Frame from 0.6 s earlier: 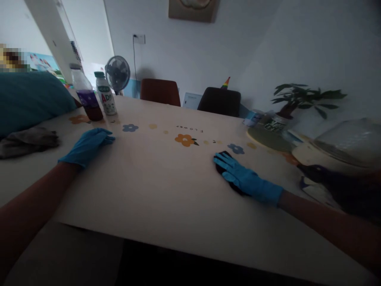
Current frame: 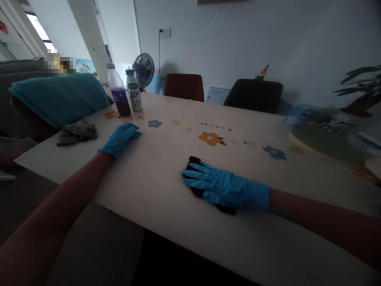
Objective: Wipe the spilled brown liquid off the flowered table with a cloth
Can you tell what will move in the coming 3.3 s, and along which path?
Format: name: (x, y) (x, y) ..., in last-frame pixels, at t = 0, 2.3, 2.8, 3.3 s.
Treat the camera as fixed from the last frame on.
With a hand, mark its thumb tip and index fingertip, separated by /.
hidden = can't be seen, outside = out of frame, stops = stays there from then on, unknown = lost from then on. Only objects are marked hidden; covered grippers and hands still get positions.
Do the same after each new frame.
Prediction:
black cleaning cloth: (206, 184) (254, 150) (254, 177) (203, 173)
right hand: (200, 197)/(180, 182) (245, 146)/(239, 138) (240, 176)/(230, 160) (190, 178)/(180, 162)

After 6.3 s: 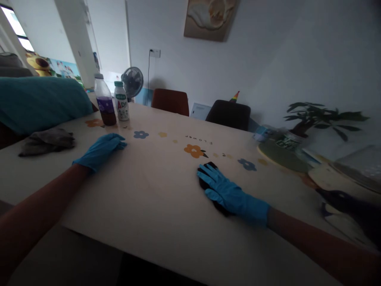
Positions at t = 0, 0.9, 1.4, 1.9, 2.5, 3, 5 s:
black cleaning cloth: (215, 188) (149, 148) (186, 150) (220, 153) (221, 170) (178, 180) (236, 169)
right hand: (202, 192)/(194, 173) (140, 144)/(139, 136) unknown

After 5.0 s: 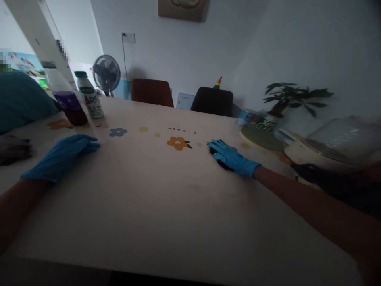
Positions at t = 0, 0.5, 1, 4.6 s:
black cleaning cloth: (221, 156) (223, 184) (171, 181) (165, 133)
right hand: (212, 154)/(207, 144) (214, 189)/(203, 168) (155, 190)/(147, 172) (157, 129)/(160, 124)

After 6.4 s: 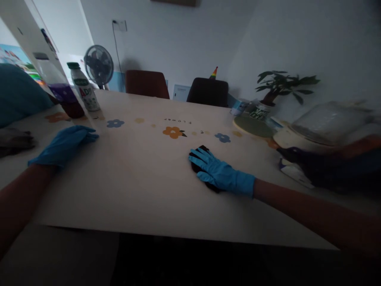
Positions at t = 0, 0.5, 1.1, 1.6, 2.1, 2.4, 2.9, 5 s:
black cleaning cloth: (207, 168) (157, 159) (130, 134) (168, 121) (202, 127) (208, 136) (204, 164) (204, 131)
right hand: (193, 174)/(185, 157) (144, 165)/(138, 150) (119, 129)/(118, 124) (160, 116)/(162, 113) (194, 124)/(194, 118) (200, 134)/(198, 128) (193, 170)/(184, 154) (197, 130)/(196, 124)

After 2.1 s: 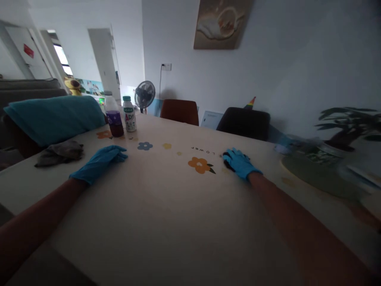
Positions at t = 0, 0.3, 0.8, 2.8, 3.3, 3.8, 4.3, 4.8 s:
black cleaning cloth: (233, 162) (241, 176) (235, 217) (236, 167) (265, 201) (252, 235) (177, 203) (160, 176)
right hand: (224, 157)/(224, 150) (231, 172)/(227, 162) (218, 221)/(208, 195) (227, 165)/(226, 158) (251, 196)/(243, 180) (237, 238)/(223, 208) (160, 213)/(154, 192) (144, 176)/(144, 164)

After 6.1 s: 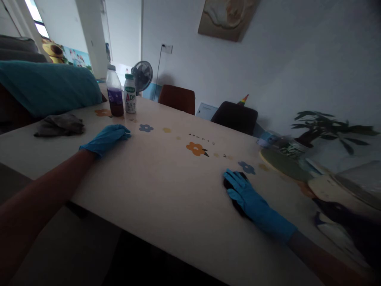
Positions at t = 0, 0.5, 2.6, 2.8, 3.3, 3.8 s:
black cleaning cloth: (239, 193) (186, 180) (241, 168) (244, 179) (232, 196) (176, 173)
right hand: (228, 188)/(221, 173) (173, 184)/(167, 168) (234, 163)/(230, 155) (236, 176)/(231, 163) (219, 195)/(212, 177) (164, 178)/(157, 164)

